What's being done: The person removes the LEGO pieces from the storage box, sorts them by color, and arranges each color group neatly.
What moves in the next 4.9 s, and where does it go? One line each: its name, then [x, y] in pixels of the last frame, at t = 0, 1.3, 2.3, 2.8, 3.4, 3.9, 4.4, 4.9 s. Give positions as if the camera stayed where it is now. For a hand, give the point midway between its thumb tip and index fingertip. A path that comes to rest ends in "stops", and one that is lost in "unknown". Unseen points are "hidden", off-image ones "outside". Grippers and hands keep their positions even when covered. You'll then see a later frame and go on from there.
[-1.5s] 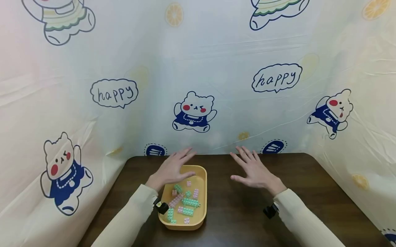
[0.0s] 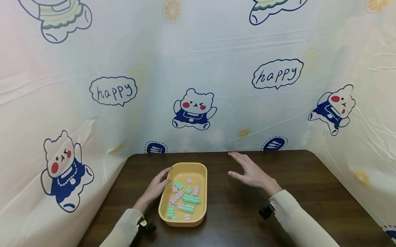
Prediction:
pink rectangular LEGO brick: [196, 191] [196, 191] [196, 191] [195, 191] [192, 184] [216, 169] [222, 175] [225, 178]
right hand: [223, 164] [187, 178] [187, 189] [188, 191] [186, 186] [212, 171] [218, 177] [220, 179]

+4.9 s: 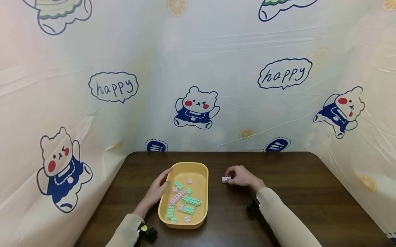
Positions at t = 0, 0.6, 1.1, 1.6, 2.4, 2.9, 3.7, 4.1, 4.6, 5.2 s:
small pink square LEGO brick: [190, 180] [190, 180] [190, 180] [190, 180] [190, 180] [190, 180] [188, 179] [189, 179] [189, 176] [207, 163]
right hand: [222, 180] [221, 182] [221, 181] [210, 166] [182, 173] [182, 178] [183, 181] [183, 181] [182, 178] [199, 166]

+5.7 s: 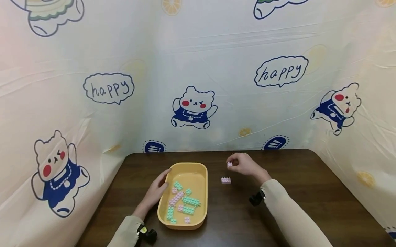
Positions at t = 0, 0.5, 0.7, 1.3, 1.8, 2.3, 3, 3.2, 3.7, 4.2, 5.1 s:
small pink square LEGO brick: [230, 165] [238, 170] [239, 174] [239, 177] stops
right hand: [222, 167] [230, 172] [232, 175] [232, 178] [232, 179] [232, 179] [228, 169] [217, 162] [184, 168] [174, 182] [171, 197]

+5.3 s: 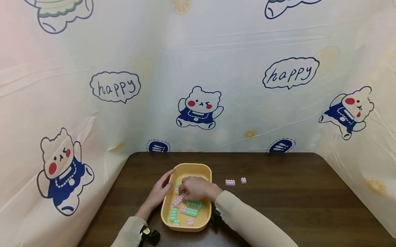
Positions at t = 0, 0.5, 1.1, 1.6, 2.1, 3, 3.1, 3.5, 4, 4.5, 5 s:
long pink LEGO piece with pegs: [179, 200] [179, 200] [177, 196] [185, 186] [210, 175] [228, 189] [228, 190] [229, 193] stops
right hand: [174, 199] [174, 199] [174, 194] [184, 185] [208, 174] [226, 188] [225, 188] [226, 191] [226, 193] [226, 191] [210, 174]

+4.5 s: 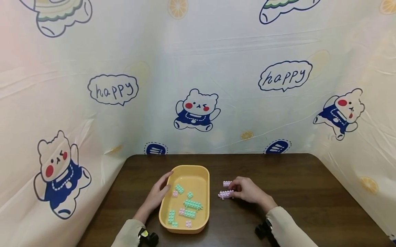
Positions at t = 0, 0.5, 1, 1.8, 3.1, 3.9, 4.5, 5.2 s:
small pink square LEGO brick: [175, 194] [175, 194] [175, 194] [175, 194] [175, 194] [190, 175] [219, 173] [238, 186]
right hand: [224, 192] [207, 175] [181, 176] [170, 190] [167, 197] [182, 177] [212, 175] [232, 187]

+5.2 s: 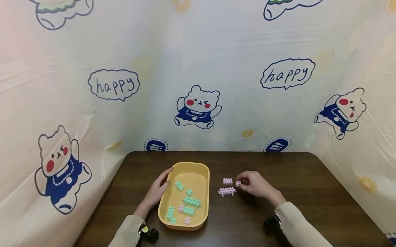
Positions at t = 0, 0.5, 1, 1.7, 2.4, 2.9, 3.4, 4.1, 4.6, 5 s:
small pink square LEGO brick: [238, 184] [240, 190] stops
right hand: [232, 185] [234, 191] [235, 192] [236, 182] [218, 169] [209, 168] [199, 173] [185, 190] [173, 200] [170, 206]

